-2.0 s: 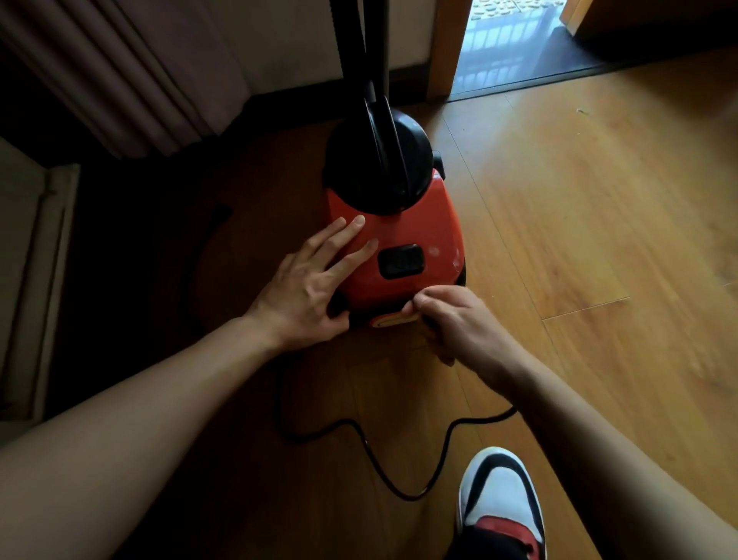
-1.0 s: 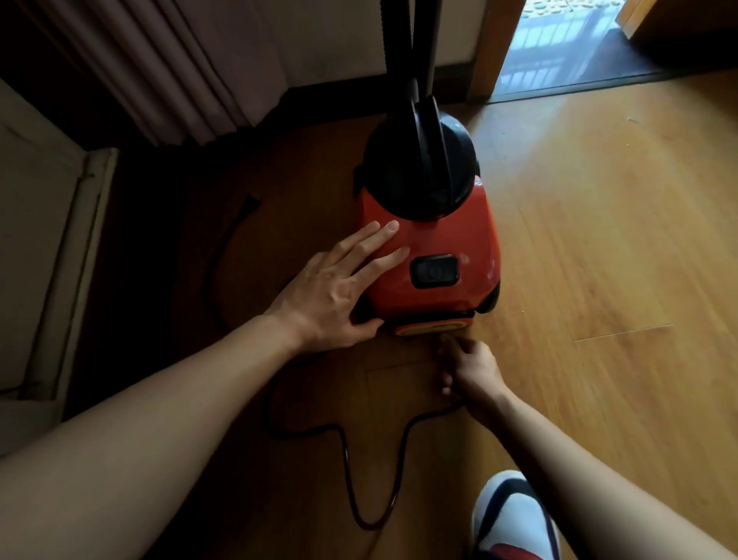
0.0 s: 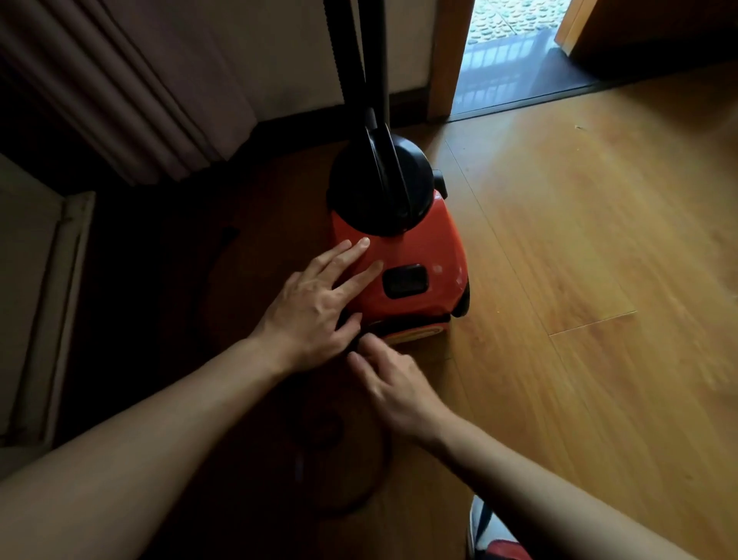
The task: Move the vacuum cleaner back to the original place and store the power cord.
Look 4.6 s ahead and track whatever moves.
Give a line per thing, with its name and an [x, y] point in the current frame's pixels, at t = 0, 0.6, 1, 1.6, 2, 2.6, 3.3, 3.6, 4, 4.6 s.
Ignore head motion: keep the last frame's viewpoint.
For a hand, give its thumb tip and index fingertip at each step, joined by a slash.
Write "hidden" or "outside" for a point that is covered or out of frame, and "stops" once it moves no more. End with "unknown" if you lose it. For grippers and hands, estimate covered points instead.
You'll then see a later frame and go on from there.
black power cord: [329, 441] [320, 398] [337, 422] [341, 422] [338, 415] [343, 408] [376, 368] [393, 357] [371, 363] [323, 393]
left hand: [364, 315]/[379, 256] [364, 316]/[375, 259] [363, 317]/[376, 260] [366, 319]/[378, 259] [365, 316]/[376, 259] [374, 349]/[374, 261] [365, 344]/[373, 262] [368, 336]/[375, 262] [348, 318]/[375, 259] [364, 335]/[375, 262]
right hand: [350, 356]/[350, 364] [383, 355]/[372, 371] [450, 323]/[448, 335] [420, 298]/[423, 340] [353, 338]/[354, 356] [350, 352]/[340, 372] [446, 340]/[444, 352] [476, 316]/[474, 333] [414, 310]/[404, 346] [350, 361]/[343, 379]

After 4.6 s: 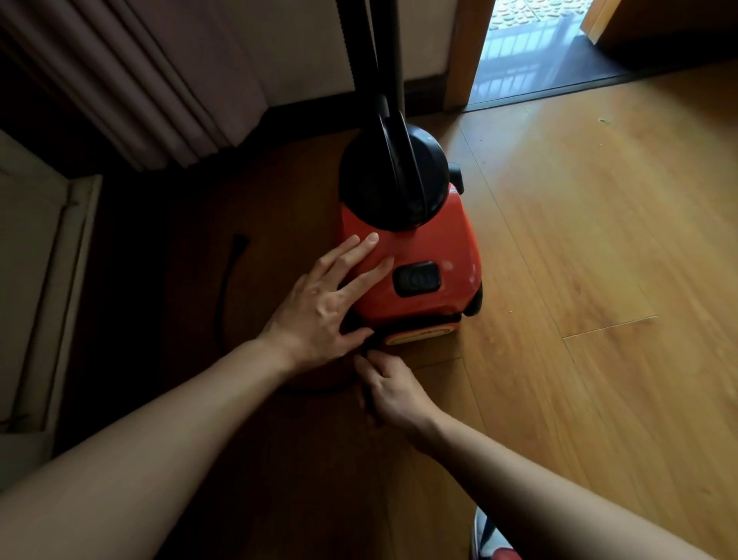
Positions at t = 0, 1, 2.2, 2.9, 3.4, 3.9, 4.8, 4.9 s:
red and black vacuum cleaner: [407, 230] [409, 231] [412, 228] [417, 228] [414, 227] [407, 211] [394, 213] [394, 214]
black power cord: [329, 390] [400, 397] [378, 423] [358, 422] [354, 422] [360, 414] [364, 472] [371, 463]
left hand: [373, 332]/[387, 256] [353, 318]/[385, 256] [346, 313]/[397, 256] [443, 193]/[409, 168] [446, 204]/[414, 173] [438, 187]/[408, 157] [424, 190]/[397, 160] [419, 191]/[394, 162]
right hand: [357, 358]/[350, 376] [474, 324]/[493, 342] [401, 328]/[405, 341] [395, 337]/[390, 359] [394, 341]/[371, 351] [377, 389]/[352, 372] [360, 454]/[379, 480] [377, 441]/[391, 470]

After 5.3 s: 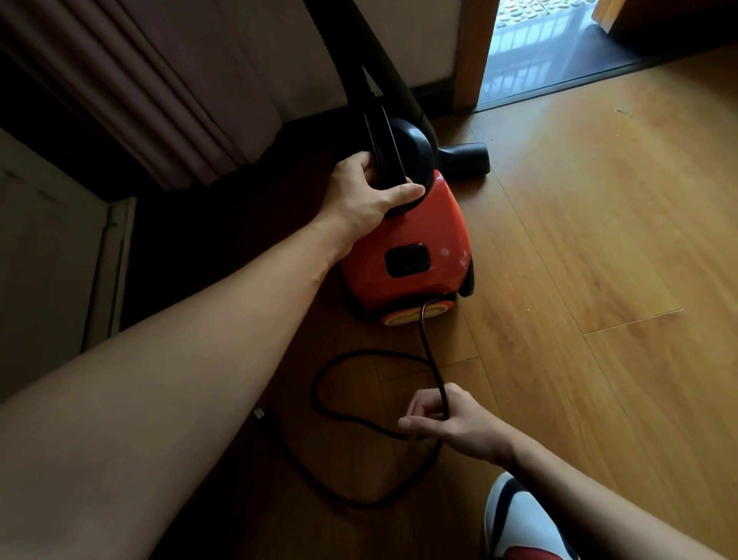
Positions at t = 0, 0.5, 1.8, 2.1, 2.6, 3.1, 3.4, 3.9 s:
black power cord: [398, 435] [418, 434] [404, 406] [477, 441] [507, 424] [535, 361] [540, 361] [543, 359]
left hand: [421, 190]/[399, 174] [383, 350]/[429, 330] [386, 310]/[388, 229] [384, 309]/[393, 224] [385, 308]/[392, 224] [385, 296]/[394, 224] [393, 304]/[394, 224] [376, 313]/[390, 231]
right hand: [398, 422]/[415, 437] [400, 404]/[410, 417] [395, 326]/[399, 334] [460, 326]/[462, 339] [464, 289]/[456, 313] [395, 324]/[376, 309] [361, 326]/[353, 348] [418, 332]/[419, 331]

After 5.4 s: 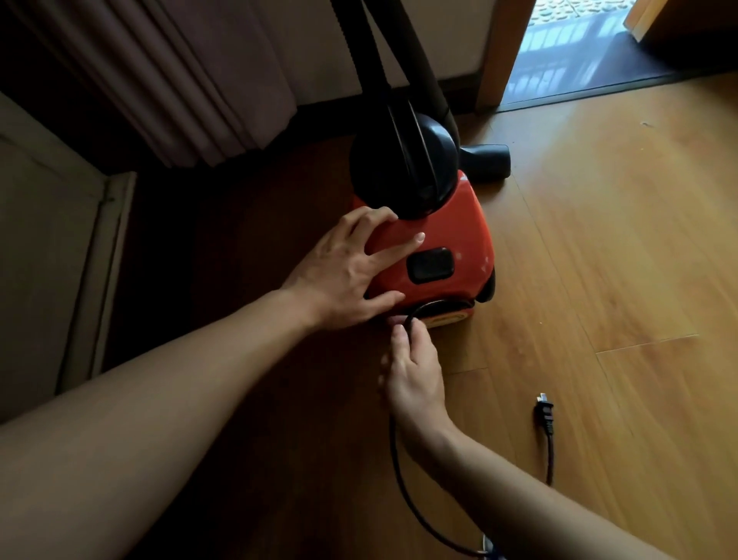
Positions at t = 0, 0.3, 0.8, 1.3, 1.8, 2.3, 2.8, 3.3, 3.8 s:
black power cord: [424, 523] [433, 505] [523, 443] [563, 391] [489, 305] [423, 301] [408, 314] [440, 310] [471, 317]
left hand: [402, 297]/[417, 230] [397, 305]/[416, 234] [396, 305]/[412, 233] [396, 304]/[412, 232] [397, 305]/[413, 233] [395, 304]/[414, 232] [392, 320]/[408, 234] [402, 321]/[408, 233] [399, 325]/[406, 235]
right hand: [398, 322]/[379, 319] [374, 322]/[356, 349] [437, 340]/[441, 353] [485, 319]/[474, 326] [486, 302]/[475, 305] [406, 312]/[383, 322] [369, 324]/[351, 360] [417, 340]/[439, 330] [462, 327]/[476, 315]

